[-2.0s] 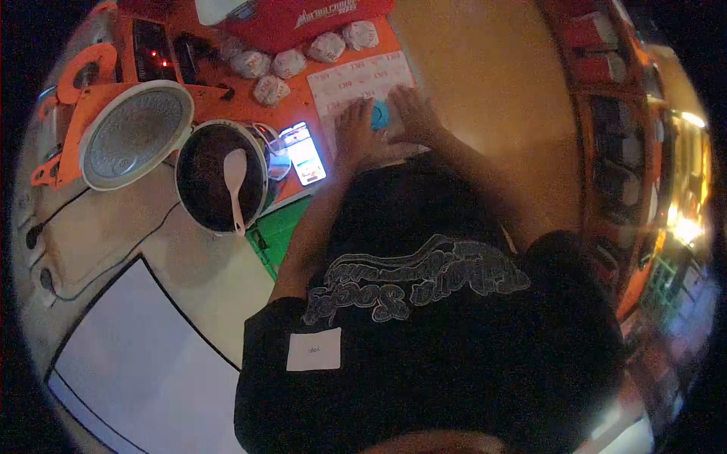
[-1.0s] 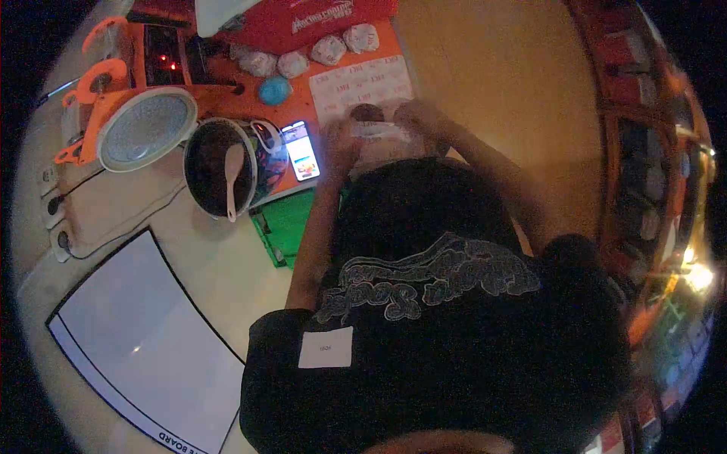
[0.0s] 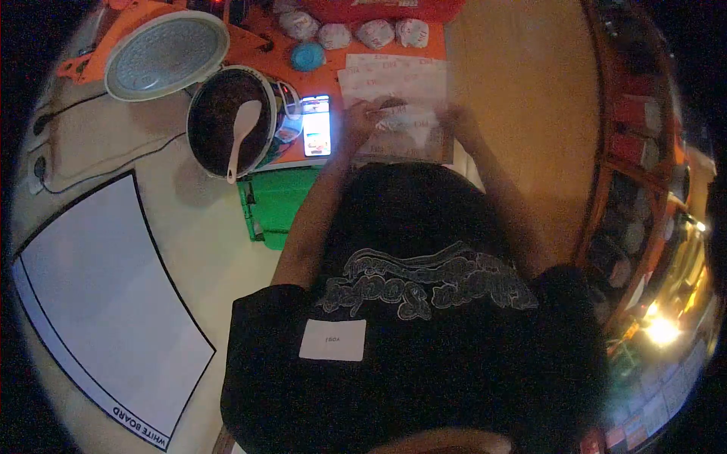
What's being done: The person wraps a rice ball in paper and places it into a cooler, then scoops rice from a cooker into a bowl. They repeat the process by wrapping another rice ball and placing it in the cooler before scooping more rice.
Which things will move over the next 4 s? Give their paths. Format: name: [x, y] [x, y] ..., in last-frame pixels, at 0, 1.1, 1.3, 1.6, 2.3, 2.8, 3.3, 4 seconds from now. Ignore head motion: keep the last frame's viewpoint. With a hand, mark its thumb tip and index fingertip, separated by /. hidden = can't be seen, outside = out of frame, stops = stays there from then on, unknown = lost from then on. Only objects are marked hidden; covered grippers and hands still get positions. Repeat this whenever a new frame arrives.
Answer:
printed paper wrapper with rice ball: [393, 111] [396, 109] [397, 108] [396, 108] [396, 115] [387, 110] [386, 112] [399, 127]
left hand: [384, 113]/[378, 113] [340, 121]/[326, 111] [364, 84]/[360, 72] [375, 70]/[373, 62] [383, 133]/[385, 129] [370, 139]/[369, 133] [345, 114]/[340, 119] [379, 140]/[379, 130]
right hand: [436, 111]/[434, 111] [407, 149]/[396, 125] [408, 150]/[397, 125] [410, 143]/[395, 126] [438, 113]/[439, 97] [396, 127]/[397, 119] [405, 132]/[402, 122] [419, 136]/[417, 128]

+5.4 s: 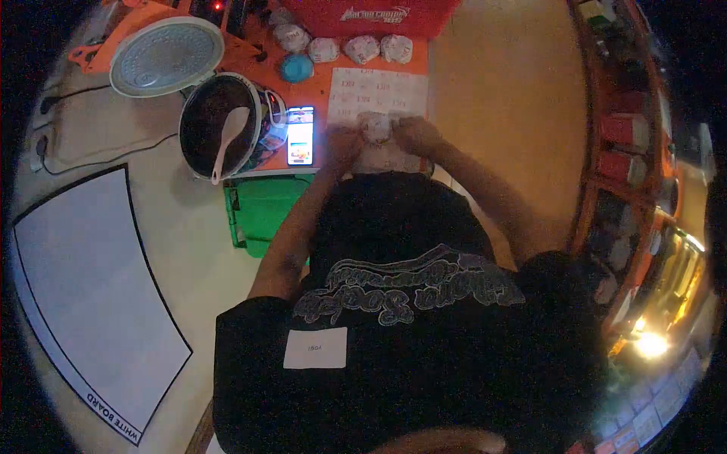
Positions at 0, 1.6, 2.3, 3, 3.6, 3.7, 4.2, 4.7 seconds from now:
small blue bowl: [296, 67] [296, 67] [296, 67] [296, 67] [291, 74] [294, 74] [309, 106] [299, 138]
white rice paddle: [231, 135] [231, 135] [231, 135] [231, 135] [227, 132] [224, 133] [195, 109] [199, 105]
printed paper wrapper with rice ball: [378, 128] [370, 122] outside hidden hidden hidden hidden hidden
left hand: [358, 145]/[355, 135] [356, 123]/[332, 98] [331, 88]/[330, 90] [322, 86]/[316, 82] [218, 148]/[206, 151] [212, 151]/[204, 153] [183, 129]/[183, 127] [195, 126]/[195, 128]
right hand: [395, 137]/[395, 126] [372, 95]/[348, 90] outside [330, 3]/outside [278, 72]/[276, 65] [280, 79]/[278, 71] [278, 94]/[275, 87] [267, 118]/[264, 115]

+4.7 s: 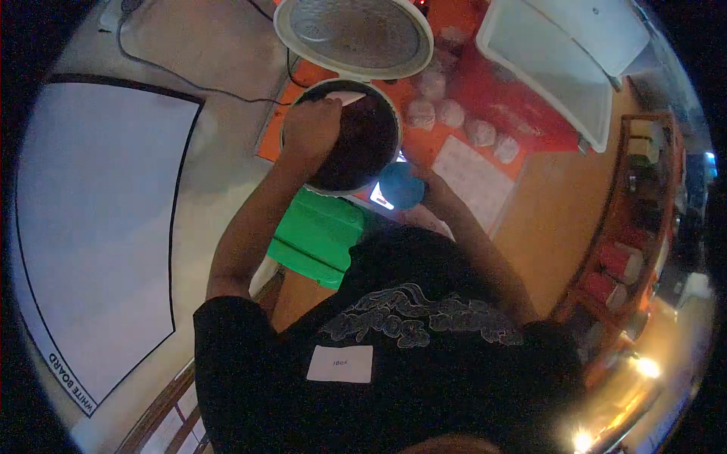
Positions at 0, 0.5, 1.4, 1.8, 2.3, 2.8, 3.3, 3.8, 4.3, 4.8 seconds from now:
small blue bowl: [401, 185] [405, 174] [404, 177] [403, 177] [415, 155] [344, 120] [402, 119] [412, 170] [409, 166] [411, 150]
white rice paddle: [341, 100] [353, 123] [325, 124] [347, 144] [334, 142] [330, 120] [320, 118] [351, 123] [356, 132] [345, 138]
left hand: [334, 123]/[329, 122] [342, 137]/[342, 135] [312, 129]/[315, 120] [340, 148]/[337, 136] [335, 145]/[328, 140] [314, 134]/[308, 127] [308, 121]/[309, 110] [346, 119]/[343, 112] [360, 138]/[358, 132] [340, 132]/[338, 123]
right hand: [412, 166]/[399, 155] [419, 158]/[403, 161] [414, 162]/[399, 153] [413, 161]/[398, 156] [428, 141]/[413, 136] [345, 120]/[344, 104] [391, 137]/[394, 104] [407, 175]/[405, 154] [410, 155]/[400, 155] [422, 137]/[410, 130]

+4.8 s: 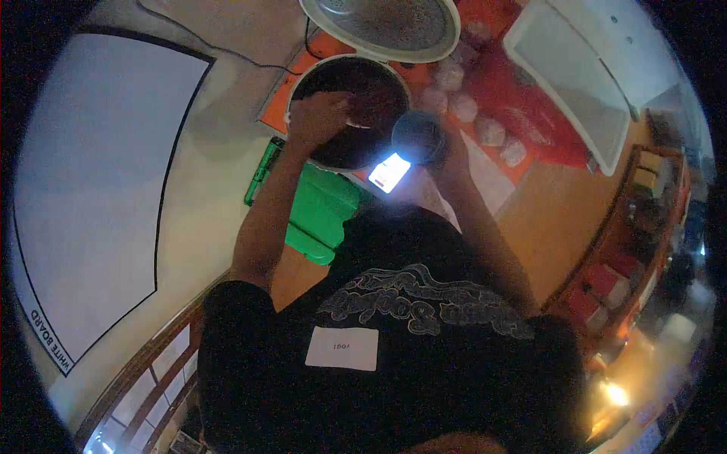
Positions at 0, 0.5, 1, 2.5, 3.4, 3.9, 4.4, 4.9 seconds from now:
small blue bowl: [418, 137] [360, 111] [365, 106] [413, 156] [363, 112] [367, 119] [363, 116] [366, 111]
white rice paddle: [352, 116] [343, 98] [335, 106] [365, 118] [345, 103] [350, 124] [353, 118] [358, 114]
left hand: [348, 109]/[348, 99] [333, 125]/[336, 101] [329, 125]/[327, 106] [356, 126]/[364, 110] [327, 139]/[328, 110] [333, 148]/[340, 134] [329, 141]/[340, 126] [338, 137]/[344, 120]
right hand: [432, 128]/[421, 118] [371, 81]/[357, 90] [356, 127]/[365, 89] [414, 148]/[409, 140] [379, 90]/[365, 84] [373, 95]/[356, 95] [353, 135]/[364, 99] [367, 95]/[357, 89]

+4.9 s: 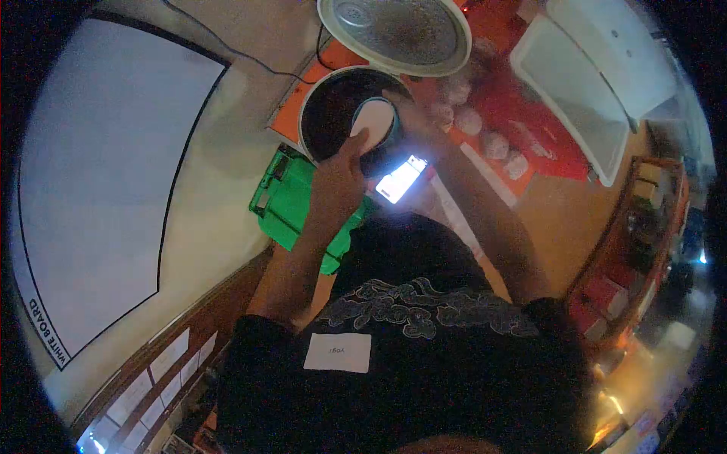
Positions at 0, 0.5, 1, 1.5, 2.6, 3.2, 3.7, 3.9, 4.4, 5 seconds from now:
small blue bowl: [379, 123] [388, 113] [383, 122] [387, 132] [397, 122] [508, 212] [472, 213] [479, 216] [481, 224] [474, 168]
white rice paddle: [370, 125] [356, 116] [366, 124] [368, 136] [372, 121] [347, 133] stops
printed paper wrapper with rice ball: [474, 188] [474, 188] [474, 188] [474, 188] [474, 188] [474, 188] [474, 188] [474, 188] [474, 188] [499, 239]
left hand: [353, 146]/[359, 130] [343, 147]/[351, 127] [356, 157]/[364, 143] [348, 153]/[360, 139] [353, 146]/[360, 134] [449, 208]/[458, 181] [450, 216]/[462, 185] [456, 221]/[471, 190] [466, 231]/[478, 206] [463, 166]/[466, 144]
right hand: [382, 106]/[371, 100] [405, 91]/[387, 82] [403, 98]/[382, 95] [385, 108]/[373, 113] [424, 101]/[407, 92] [499, 204]/[499, 193] [454, 215]/[472, 195] [459, 225]/[485, 204] [458, 226]/[483, 205] [464, 248]/[467, 237]

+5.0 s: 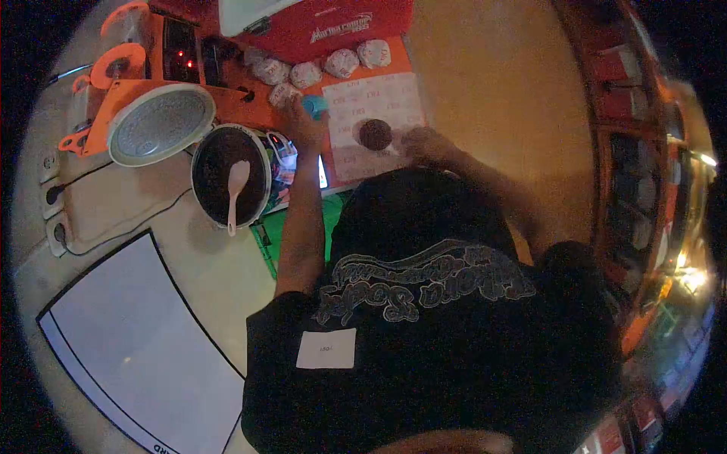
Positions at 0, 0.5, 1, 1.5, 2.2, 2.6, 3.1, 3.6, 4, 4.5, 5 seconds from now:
left hand: [325, 110]/[304, 96] [368, 160]/[364, 155] [368, 154]/[365, 153] [381, 152]/[378, 150] [340, 129]/[329, 116] [363, 157]/[360, 144] [367, 137]/[368, 138] [372, 142]/[370, 143] [346, 157]/[338, 157] [342, 145]/[331, 137] [369, 125]/[363, 117]
right hand: [413, 159]/[405, 148] [411, 147]/[405, 137] [410, 135]/[408, 131] [399, 174]/[391, 163] [420, 160]/[419, 157] [425, 161]/[422, 158] [416, 133]/[418, 131] [417, 145]/[412, 127] [406, 168]/[390, 145] stops

